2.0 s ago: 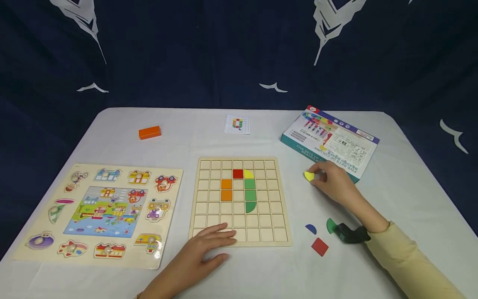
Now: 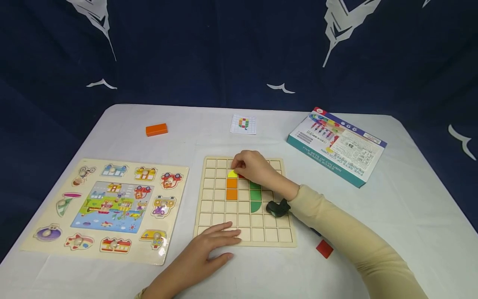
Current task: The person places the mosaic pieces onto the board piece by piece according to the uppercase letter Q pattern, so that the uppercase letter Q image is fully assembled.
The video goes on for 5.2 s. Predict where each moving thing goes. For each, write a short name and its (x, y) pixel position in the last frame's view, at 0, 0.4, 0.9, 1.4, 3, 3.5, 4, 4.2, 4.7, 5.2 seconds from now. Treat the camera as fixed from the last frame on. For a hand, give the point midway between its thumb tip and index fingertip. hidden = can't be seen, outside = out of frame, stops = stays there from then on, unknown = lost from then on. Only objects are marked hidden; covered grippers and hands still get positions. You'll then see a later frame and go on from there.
green quarter-circle tile: (336, 228) (336, 228) (336, 228) (336, 228) (255, 186) (232, 202) (232, 206) stops
right hand: (240, 169) (265, 167) (319, 198) (341, 226) (262, 184) (237, 199) (235, 203) (234, 203) (240, 204) (259, 196)

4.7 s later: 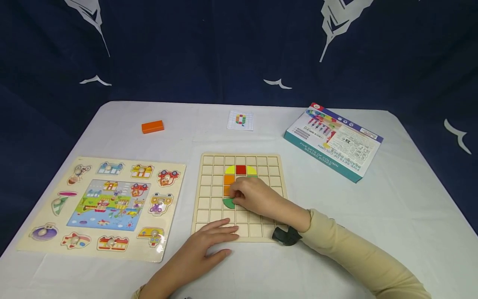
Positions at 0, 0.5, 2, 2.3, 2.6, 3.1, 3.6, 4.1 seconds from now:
red square tile: (322, 244) (322, 244) (325, 243) (330, 237) (311, 207) (255, 185) (243, 196) (242, 203)
right hand: (237, 201) (256, 193) (329, 244) (333, 235) (317, 206) (265, 184) (251, 194) (249, 200)

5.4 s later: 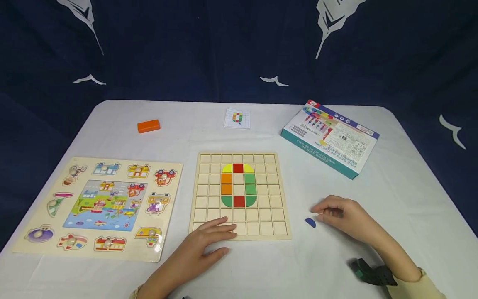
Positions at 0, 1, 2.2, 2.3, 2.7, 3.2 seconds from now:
blue semicircle tile: (311, 222) (311, 221) (272, 204) (267, 205) (253, 212) (251, 213)
right hand: (319, 216) (317, 223) (280, 205) (275, 207) (260, 213) (259, 217)

